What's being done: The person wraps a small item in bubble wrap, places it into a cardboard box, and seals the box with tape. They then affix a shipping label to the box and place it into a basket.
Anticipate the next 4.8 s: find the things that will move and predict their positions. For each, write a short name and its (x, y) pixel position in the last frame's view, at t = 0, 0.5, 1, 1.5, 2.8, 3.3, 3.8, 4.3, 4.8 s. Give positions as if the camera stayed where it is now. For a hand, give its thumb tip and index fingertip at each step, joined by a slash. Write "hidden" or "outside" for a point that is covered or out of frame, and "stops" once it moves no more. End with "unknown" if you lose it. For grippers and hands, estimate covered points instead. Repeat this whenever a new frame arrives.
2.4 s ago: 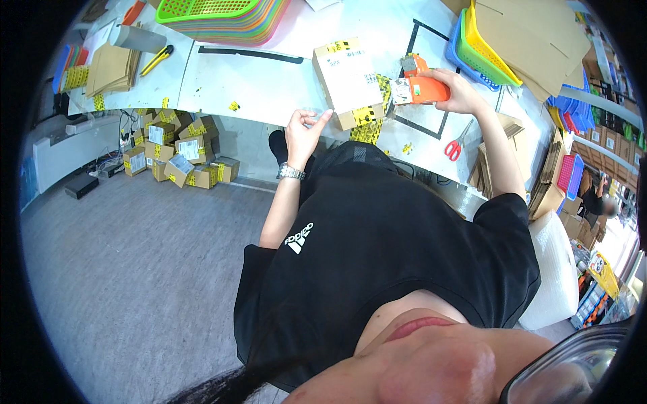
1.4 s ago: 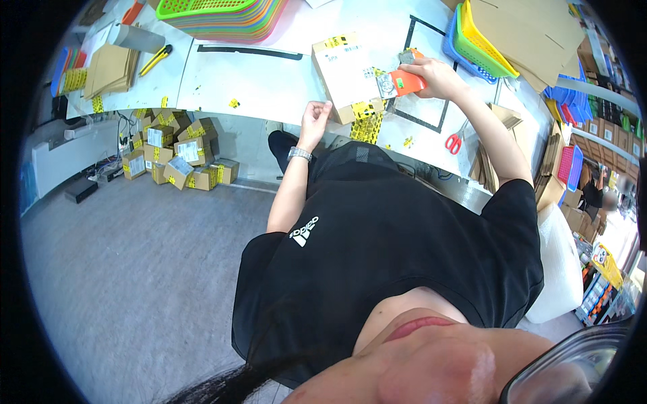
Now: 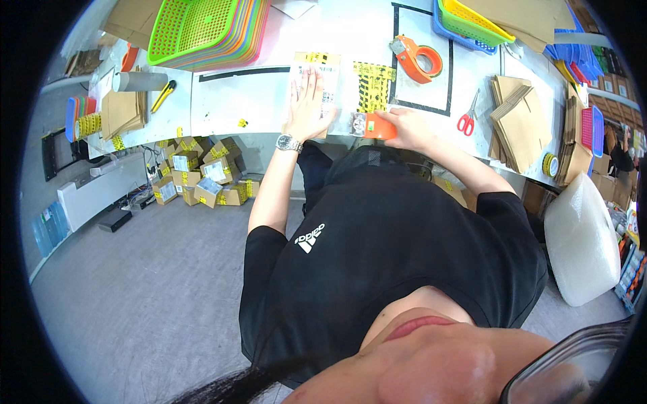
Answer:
orange tape dispenser: (376, 125) (343, 119) (351, 119) (401, 106) (360, 100) (391, 104) (380, 104) (367, 101) (360, 103)
left hand: (334, 107)/(319, 72) (334, 111)/(318, 68) (326, 113)/(316, 64) (343, 97)/(332, 64) (311, 78)/(310, 80) (276, 82)/(270, 86) (287, 87)/(271, 87) (295, 90)/(286, 85) (320, 82)/(321, 61)
right hand: (390, 140)/(380, 112) (350, 127)/(345, 119) (358, 129)/(360, 116) (405, 120)/(407, 96) (378, 121)/(365, 81) (403, 125)/(392, 89) (392, 123)/(381, 89) (378, 119)/(368, 86) (374, 121)/(365, 88)

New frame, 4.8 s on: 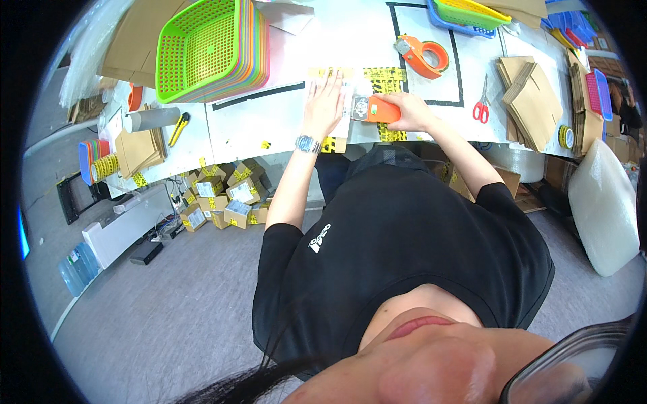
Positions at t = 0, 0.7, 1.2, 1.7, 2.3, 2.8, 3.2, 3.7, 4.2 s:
cardboard box with shipping label and yellow tape: (328, 108) (326, 106) (325, 104) (339, 114) (344, 120) stops
orange tape dispenser: (377, 109) (375, 104) (428, 103) (430, 110) (394, 95) (386, 91) (411, 84) (400, 85) (395, 88)
left hand: (336, 95)/(332, 74) (346, 103)/(336, 66) (350, 90)/(336, 61) (359, 73)/(340, 69) (346, 94)/(357, 95) (344, 88)/(343, 94) (297, 103)/(296, 111) (311, 101)/(299, 109) (320, 100)/(309, 98)
right hand: (394, 125)/(380, 94) (390, 115)/(383, 98) (438, 120)/(435, 90) (443, 133)/(431, 94) (411, 117)/(388, 78) (405, 113)/(377, 74) (430, 103)/(400, 69) (417, 100)/(390, 69) (408, 102)/(384, 73)

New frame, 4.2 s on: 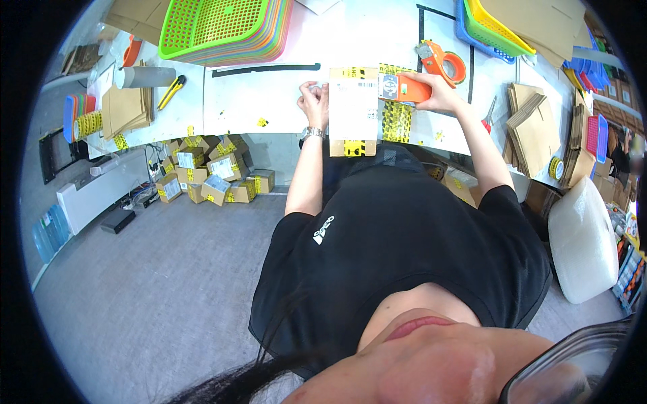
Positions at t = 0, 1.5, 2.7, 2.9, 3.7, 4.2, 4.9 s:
cardboard box with shipping label and yellow tape: (354, 110) (343, 115) (346, 130) (352, 153) (331, 105) (275, 127) (307, 17)
left hand: (327, 85)/(316, 82) (356, 84)/(324, 54) (278, 121)/(272, 110) (209, 244)/(200, 176) outside (238, 166)/(185, 131) (263, 158)/(169, 60)
right hand: (418, 106)/(401, 73) (405, 100)/(409, 78) (324, 131)/(329, 87) (392, 88)/(386, 53) (363, 109)/(306, 109) (304, 106)/(222, 167) (471, 108)/outside

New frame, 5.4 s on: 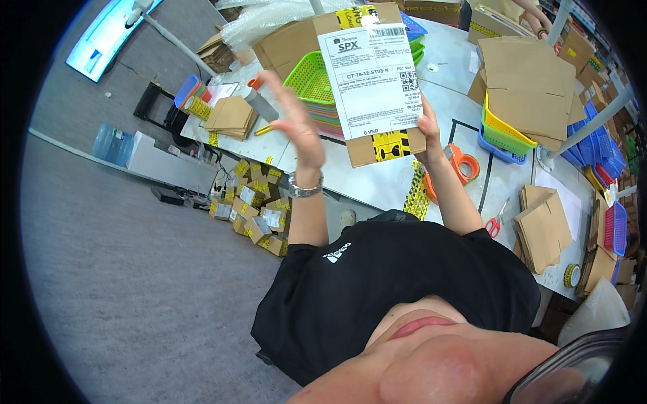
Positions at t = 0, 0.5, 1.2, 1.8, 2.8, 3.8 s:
cardboard box with shipping label and yellow tape: (371, 83) (371, 97) (368, 86) (344, 122) hidden hidden
left hand: (262, 124)/(254, 76) (281, 88)/(302, 37) (322, 96)/(348, 84) (322, 141)/(317, 129) (295, 195)/(291, 197) (332, 174)/(332, 163)
right hand: (417, 117)/(398, 76) (412, 125)/(393, 95) (406, 115)/(396, 85) (377, 139)/(372, 113) (337, 181)/(347, 168) (399, 83)/(403, 84)

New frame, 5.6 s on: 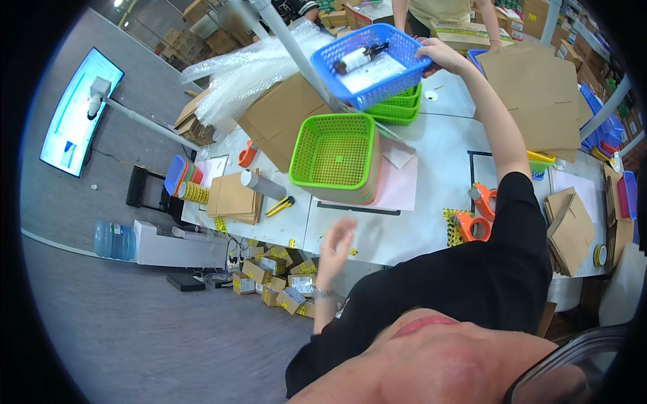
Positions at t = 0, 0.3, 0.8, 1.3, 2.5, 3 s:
blue plastic basket: (371, 66) (326, 124) (343, 132) (336, 143) stops
small dark spray bottle with white label: (358, 59) (319, 126) (350, 150) (346, 139) (440, 117) (449, 165)
loose white shipping label: (374, 75) (341, 137) (354, 122) (341, 153) (347, 140) (346, 152)
left hand: (352, 235)/(347, 218) (316, 165)/(288, 142) (368, 206)/(377, 170) (339, 217)/(341, 208) (360, 175)/(350, 150) (356, 157)/(345, 138)
right hand: (416, 55)/(415, 59) (375, 98)/(374, 100) (331, 95)/(325, 94) (340, 152)/(334, 133) (427, 121)/(438, 112) (438, 170)/(450, 158)

